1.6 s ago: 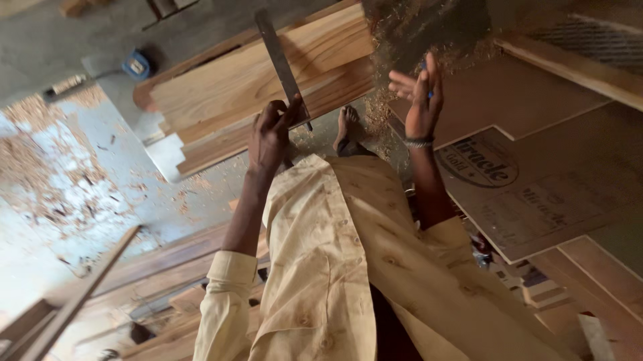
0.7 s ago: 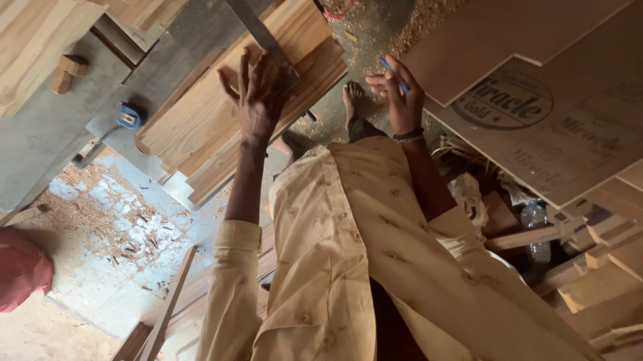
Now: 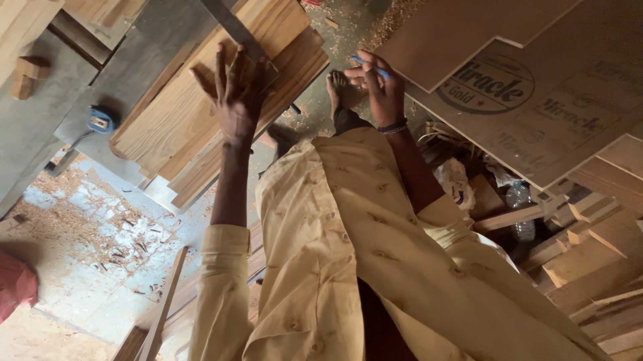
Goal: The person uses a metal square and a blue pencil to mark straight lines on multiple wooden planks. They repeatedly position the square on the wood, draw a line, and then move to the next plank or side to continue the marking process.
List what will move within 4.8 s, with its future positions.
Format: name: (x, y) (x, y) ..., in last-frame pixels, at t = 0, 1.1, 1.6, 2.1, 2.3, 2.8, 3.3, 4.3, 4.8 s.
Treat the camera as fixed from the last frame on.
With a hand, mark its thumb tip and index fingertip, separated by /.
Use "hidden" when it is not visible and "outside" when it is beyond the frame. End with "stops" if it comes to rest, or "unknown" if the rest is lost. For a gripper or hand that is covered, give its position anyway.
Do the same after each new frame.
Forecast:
metal try square: (237, 30) (235, 29) (237, 29) (226, 20) (230, 25) (247, 1) outside stops
blue pencil: (372, 67) (278, 32) (291, 63) (288, 60) (315, 55) (340, 61) (341, 62) (338, 45) (307, 8)
left hand: (270, 79)/(267, 60) (272, 82)/(268, 63) (273, 84)/(269, 63) (269, 81)/(264, 61) (268, 85)/(263, 60) (285, 63)/(281, 39) (288, 56)/(286, 34) (278, 45)/(287, 33) (282, 50)/(283, 33)
right hand: (368, 63)/(361, 50) (267, 32)/(260, 22) (279, 58)/(275, 52) (277, 60)/(274, 54) (309, 56)/(302, 49) (334, 62)/(329, 52) (337, 62)/(329, 51) (338, 47)/(329, 34) (302, 6)/outside

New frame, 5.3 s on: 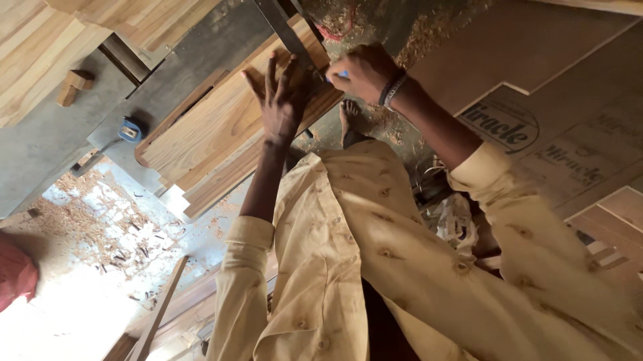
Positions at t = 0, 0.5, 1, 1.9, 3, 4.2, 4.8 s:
metal try square: (286, 34) (279, 28) (248, 103) (253, 120) (248, 114) (260, 114) (257, 109)
blue pencil: (342, 74) (336, 69) (353, 64) (295, 96) (299, 96) (239, 129) (231, 105)
left hand: (299, 87)/(310, 76) (302, 86)/(308, 70) (265, 139)/(262, 143) (280, 135)/(284, 130) (278, 132)/(283, 125) stops
right hand: (328, 66)/(331, 65) (324, 69)/(324, 65) (342, 73)/(330, 64) (311, 140)/(293, 124) (306, 138)/(295, 121) (223, 131)/(239, 131) (216, 106)/(230, 102)

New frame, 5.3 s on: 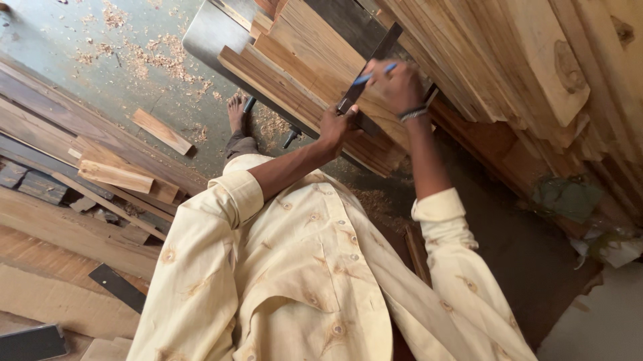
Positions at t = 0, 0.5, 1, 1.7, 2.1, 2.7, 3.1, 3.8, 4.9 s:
metal try square: (362, 80) (362, 77) (363, 68) (349, 57) (331, 52) (331, 52) (331, 53) (330, 53) (331, 65)
blue pencil: (376, 73) (369, 82) (349, 108) (387, 87) (371, 78) (345, 62) (351, 51) (322, 59) (363, 20)
left hand: (355, 106)/(351, 108) (354, 104)/(349, 105) (354, 104)/(355, 101) (337, 90)/(336, 92) (323, 79)/(319, 80) (322, 80)/(319, 82) (322, 82)/(317, 85) (321, 83)/(316, 84) (324, 92)/(321, 91)
right hand: (376, 61)/(373, 75) (366, 71)/(365, 75) (347, 95)/(353, 103) (353, 121)/(366, 89) (338, 112)/(350, 81) (364, 54)/(345, 49) (346, 34)/(340, 52) (321, 45)/(320, 55) (357, 40)/(348, 33)

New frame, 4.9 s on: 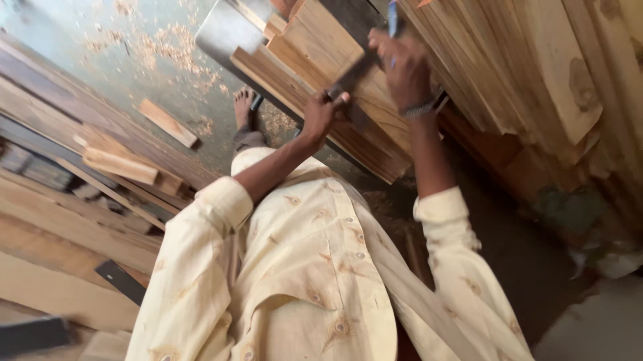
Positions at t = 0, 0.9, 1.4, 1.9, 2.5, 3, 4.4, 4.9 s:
metal try square: (357, 70) (419, 214) (420, 221) (410, 182) (396, 133) (415, 82) (408, 89) (408, 91)
blue pencil: (393, 25) (415, 226) (413, 230) (442, 191) (465, 166) (455, 175) (429, 139) (409, 110)
wide light wooden plank: (347, 72) (428, 109) (401, 93) (438, 63) stops
left hand: (349, 96)/(345, 95) (407, 144)/(455, 86) (368, 86)/(366, 80) (374, 125)/(367, 119) (365, 133)/(390, 128) (369, 104)/(392, 109) (388, 84)/(408, 97) (386, 90)/(403, 99)
right hand: (385, 46)/(377, 38) (426, 226)/(410, 227) (424, 232)/(409, 230) (432, 192)/(423, 192) (466, 163)/(466, 147) (452, 174)/(455, 161) (430, 133)/(427, 130) (406, 110)/(407, 110)

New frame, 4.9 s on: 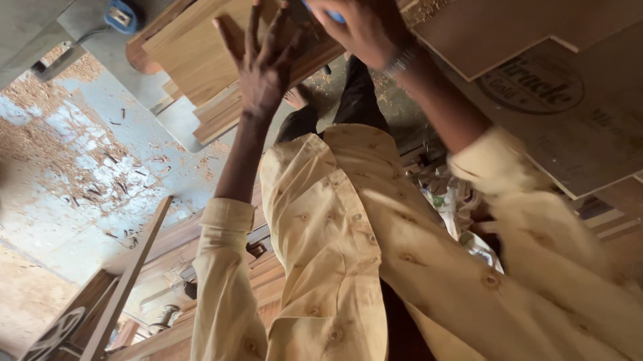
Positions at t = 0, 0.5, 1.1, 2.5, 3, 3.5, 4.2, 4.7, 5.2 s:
metal try square: (299, 12) (298, 11) (309, 2) outside outside outside (250, 55) (273, 62) (257, 74)
blue pencil: (330, 13) (327, 4) (393, 44) hidden (361, 9) outside (391, 78) (343, 74) (324, 67)
left hand: (285, 46)/(305, 29) (286, 43)/(302, 31) (296, 28)/(314, 13) (312, 23)/(329, 6) (312, 30)/(333, 8) (308, 36)/(331, 19) (271, 103)/(266, 99) (297, 78)/(314, 76) (281, 102)/(291, 94)
right hand: (325, 21)/(329, 13) (321, 19)/(318, 7) (387, 47)/(386, 34) unknown

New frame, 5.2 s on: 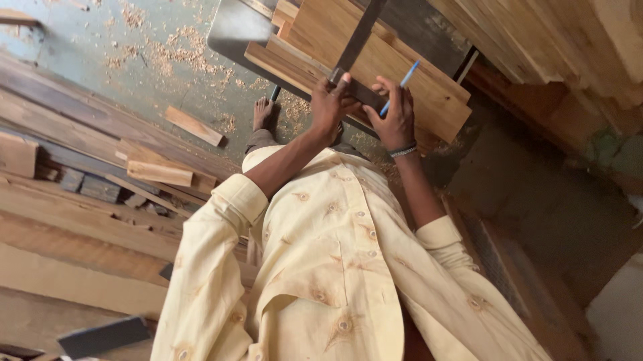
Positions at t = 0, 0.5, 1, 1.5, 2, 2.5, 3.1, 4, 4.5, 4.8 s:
metal try square: (357, 42) (340, 44) (342, 41) (346, 40) (346, 39) (341, 47) (345, 42) (330, 38) (308, 31) (312, 28)
blue pencil: (401, 87) (391, 87) (393, 85) (363, 50) (338, 55) (341, 40) (330, 71) (369, 77) (350, 66) (353, 60)
left hand: (345, 74)/(346, 81) (331, 72)/(333, 76) (333, 72)/(333, 71) (334, 74)/(338, 82) (335, 75)/(337, 83) (332, 74)/(336, 82) (331, 78)/(334, 79) (321, 71)/(325, 77) (300, 60)/(306, 68) (300, 60)/(304, 69)
right hand: (366, 108)/(380, 79) (353, 105)/(369, 78) (354, 102)/(369, 82) (373, 33)/(348, 36) (329, 47)/(325, 58) (329, 33)/(330, 43) (321, 66)/(321, 67) (345, 106)/(345, 77) (324, 101)/(328, 71) (333, 58)/(337, 31)

